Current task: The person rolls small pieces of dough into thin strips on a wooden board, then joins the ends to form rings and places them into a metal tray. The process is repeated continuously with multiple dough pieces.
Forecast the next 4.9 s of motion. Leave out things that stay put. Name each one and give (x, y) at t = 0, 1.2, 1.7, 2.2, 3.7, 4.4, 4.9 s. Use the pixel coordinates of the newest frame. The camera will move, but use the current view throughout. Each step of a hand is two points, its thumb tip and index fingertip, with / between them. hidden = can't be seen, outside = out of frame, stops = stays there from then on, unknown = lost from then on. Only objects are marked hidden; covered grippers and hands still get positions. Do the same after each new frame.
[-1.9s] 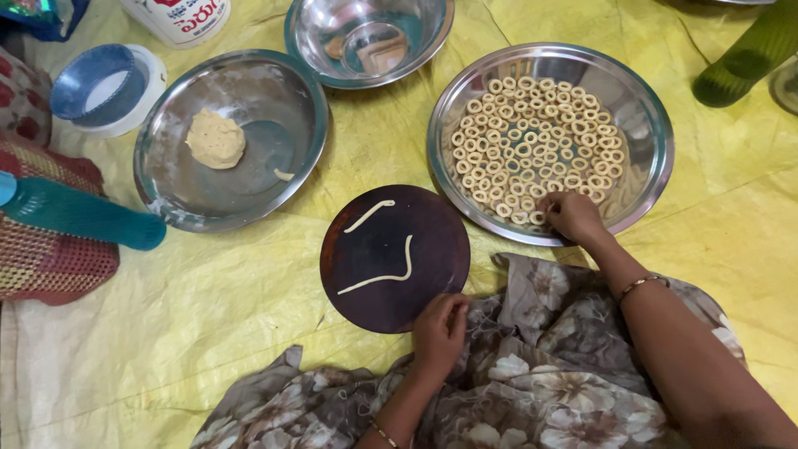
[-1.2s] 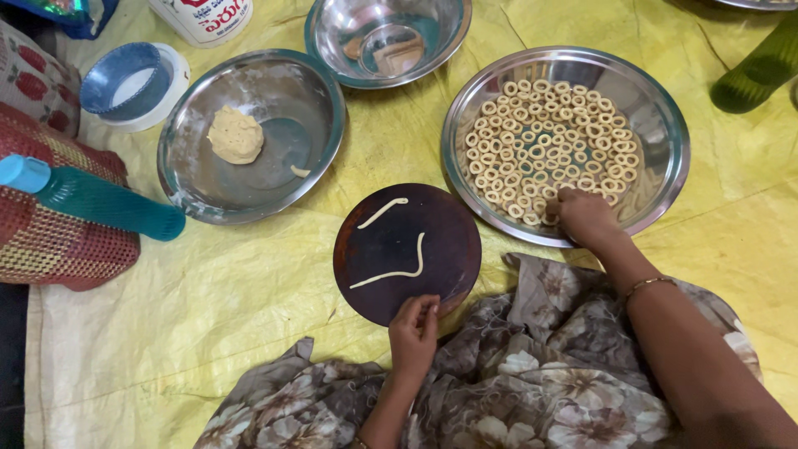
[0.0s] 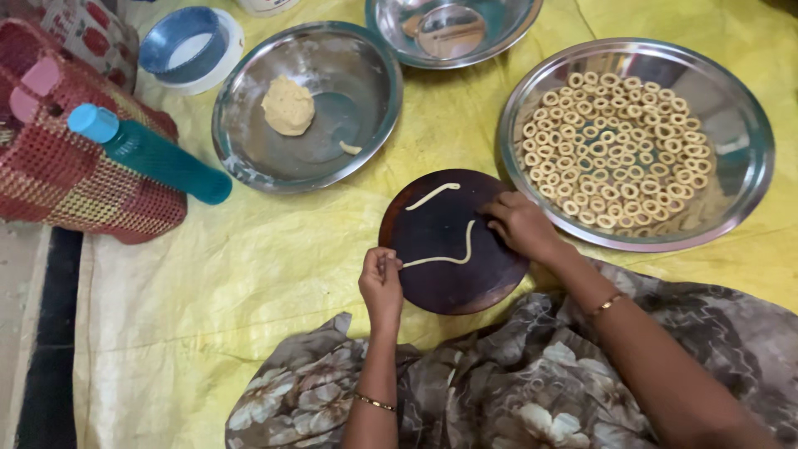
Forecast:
long dough strip: (450, 259) (471, 249) (466, 221) (462, 224) (463, 251) (461, 263) (452, 255)
small dough ring: hidden hidden hidden hidden hidden (475, 262) (470, 244)
left hand: (389, 253)/(397, 259) (474, 256)/(470, 244) (454, 233)/(460, 235) (457, 232)/(461, 228) (464, 245)/(469, 248) (466, 255)/(466, 263) (454, 238)/(461, 242)
right hand: (491, 226)/(481, 213) (503, 231)/(496, 221) (499, 222)/(491, 211) (467, 236)/(472, 229) (472, 246)/(463, 239) (480, 260)/(471, 257) (479, 245)/(467, 235)

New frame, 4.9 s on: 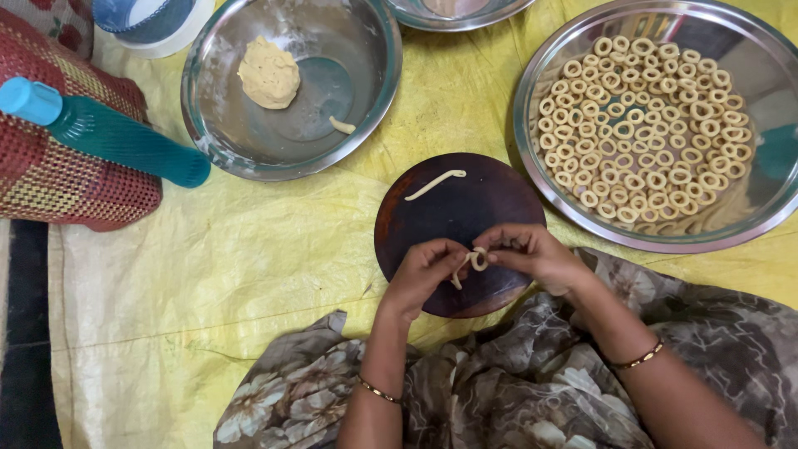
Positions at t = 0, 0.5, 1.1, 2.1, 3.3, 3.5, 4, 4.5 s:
long dough strip: (459, 271) (452, 280) hidden hidden (439, 273) stops
small dough ring: (480, 259) (480, 263) (482, 247) (478, 248) (468, 287) (460, 285) (457, 315) (450, 306)
left hand: (462, 253)/(470, 257) (461, 250)/(465, 253) (476, 248)/(471, 233) (474, 243)/(478, 239) (459, 281)/(467, 288) (452, 283)/(460, 287) (450, 314)/(455, 314) (440, 300)/(451, 300)
right hand: (490, 260)/(476, 248) (483, 261)/(476, 255) (492, 246)/(487, 230) (484, 249)/(480, 243) (522, 293)/(523, 259) (521, 321)/(520, 295) (510, 320)/(512, 303) (505, 319)/(506, 303)

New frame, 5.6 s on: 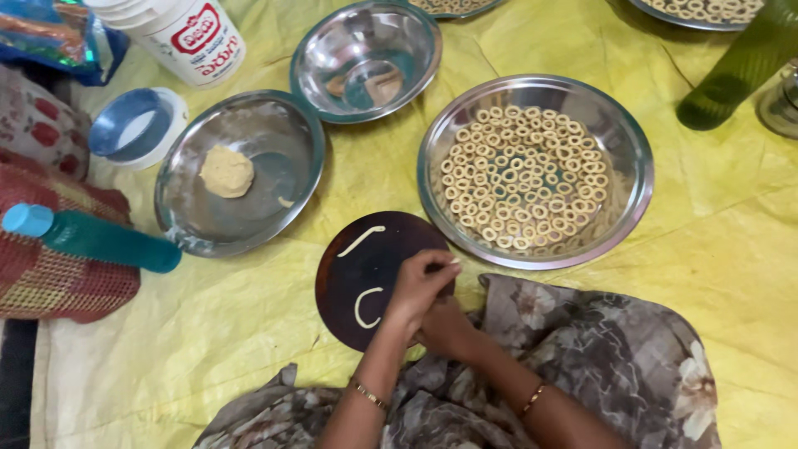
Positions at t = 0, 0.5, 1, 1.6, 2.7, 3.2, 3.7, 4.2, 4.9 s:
small dough ring: (454, 262) (469, 215) hidden hidden hidden hidden (495, 224) (495, 243) (477, 223)
left hand: (458, 269)/(454, 264) (488, 219)/(482, 217) (476, 229)/(479, 227) (478, 236)/(479, 232) (497, 238)/(488, 232) (488, 237)/(491, 231) (485, 226)/(486, 216) (485, 242)/(485, 229) (477, 223)/(476, 214)
right hand: (414, 335)/(414, 319) (408, 338)/(408, 316) (408, 331)/(405, 315) (408, 330)/(409, 317) (413, 333)/(411, 312) (412, 330)/(414, 313) (414, 321)/(417, 310) (416, 316)/(421, 308) (414, 331)/(415, 316)

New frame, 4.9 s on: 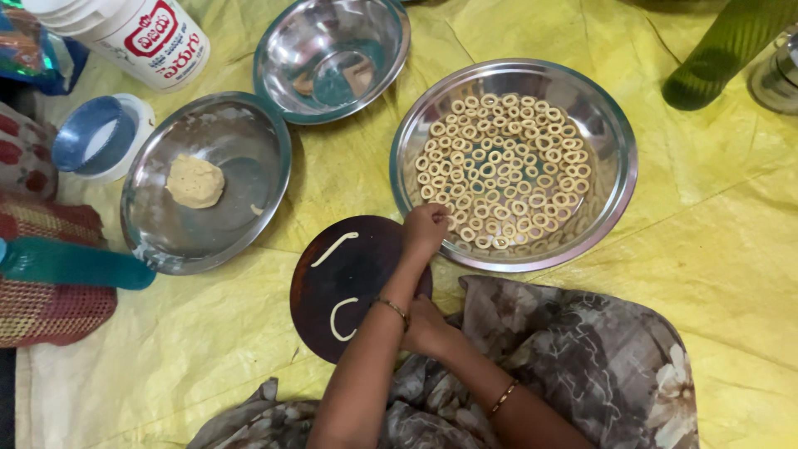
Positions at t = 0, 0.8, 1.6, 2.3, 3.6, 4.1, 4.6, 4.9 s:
long dough strip: (333, 317) (333, 317) (333, 317) (333, 317) (333, 315) (324, 303) (327, 315) (336, 317)
left hand: (449, 220)/(447, 211) (452, 219)/(454, 219) (391, 240)/(390, 239) (307, 319)/(294, 315) (319, 320)/(340, 317) (311, 319)/(319, 314) (315, 326)/(323, 320) (321, 328)/(331, 325)
right hand: (385, 338)/(387, 321) (380, 336)/(381, 314) (383, 316)/(387, 298) (366, 308)/(365, 296) (310, 314)/(306, 304) (333, 323)/(320, 314) (314, 338)/(315, 330) (322, 335)/(331, 327)

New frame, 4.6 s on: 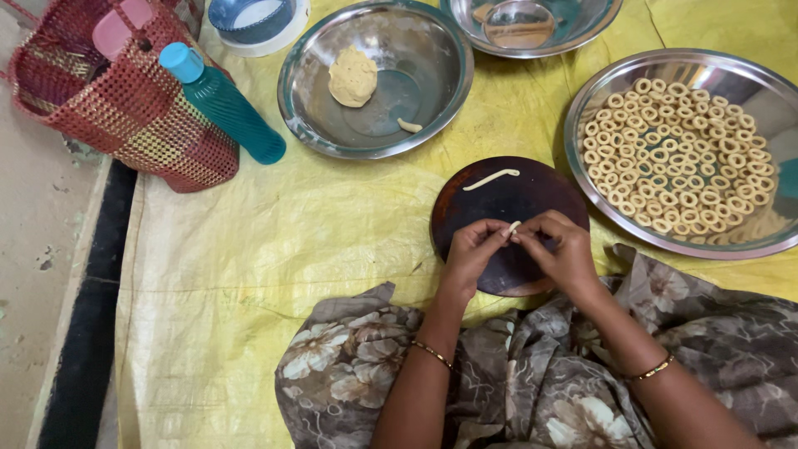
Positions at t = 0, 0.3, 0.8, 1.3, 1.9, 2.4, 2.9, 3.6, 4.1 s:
long dough strip: (512, 227) (516, 233) (499, 264) hidden hidden hidden hidden (478, 222) (478, 222)
small dough ring: hidden hidden (516, 254) (511, 253) (506, 250) (508, 243) (506, 245) (515, 226) (511, 227)
left hand: (507, 231)/(513, 229) (508, 236)/(515, 238) (508, 248)/(511, 253) (503, 251)/(508, 254) (504, 244)/(502, 253) (500, 235)/(501, 242) (500, 237)/(499, 243) (515, 222)/(509, 213) (510, 227)/(507, 221)
right hand: (518, 237)/(522, 231) (516, 241)/(532, 234) (533, 244)/(537, 234) (516, 250)/(509, 241) (512, 251)/(506, 248) (513, 243)/(506, 237) (508, 245)/(508, 235) (519, 232)/(512, 226) (518, 233)/(515, 220)

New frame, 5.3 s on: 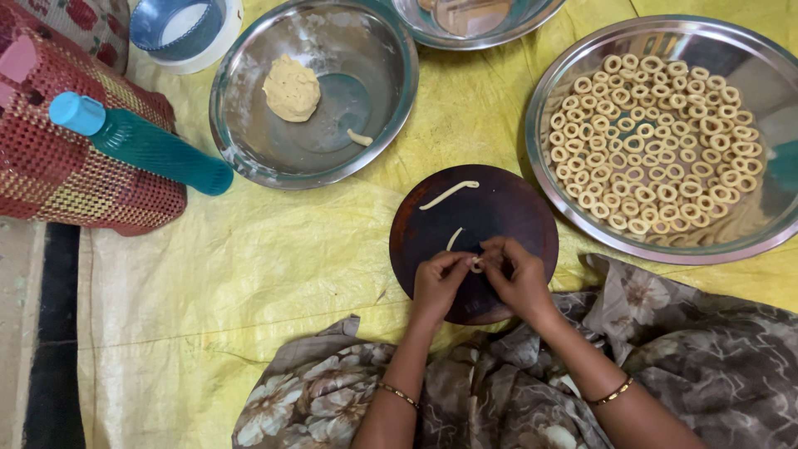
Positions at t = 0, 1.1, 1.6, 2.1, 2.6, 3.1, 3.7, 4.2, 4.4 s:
small dough ring: (476, 264) (474, 291) (444, 284) (428, 290) (429, 284) (434, 282) (651, 213) (675, 212) hidden
left hand: (471, 259)/(476, 257) (469, 280)/(472, 288) (430, 281)/(442, 289) (421, 290)/(425, 292) (421, 285)/(429, 282) (426, 281)/(431, 282) (653, 204)/(651, 209) (681, 209)/(671, 209) (678, 215)/(675, 208)
right hand: (485, 262)/(486, 246) (480, 285)/(476, 277) (520, 294)/(516, 284) (520, 298)/(518, 290) (519, 296)/(516, 288) (526, 300)/(527, 286) (500, 282)/(507, 262) (508, 285)/(517, 260) (510, 279)/(519, 256)

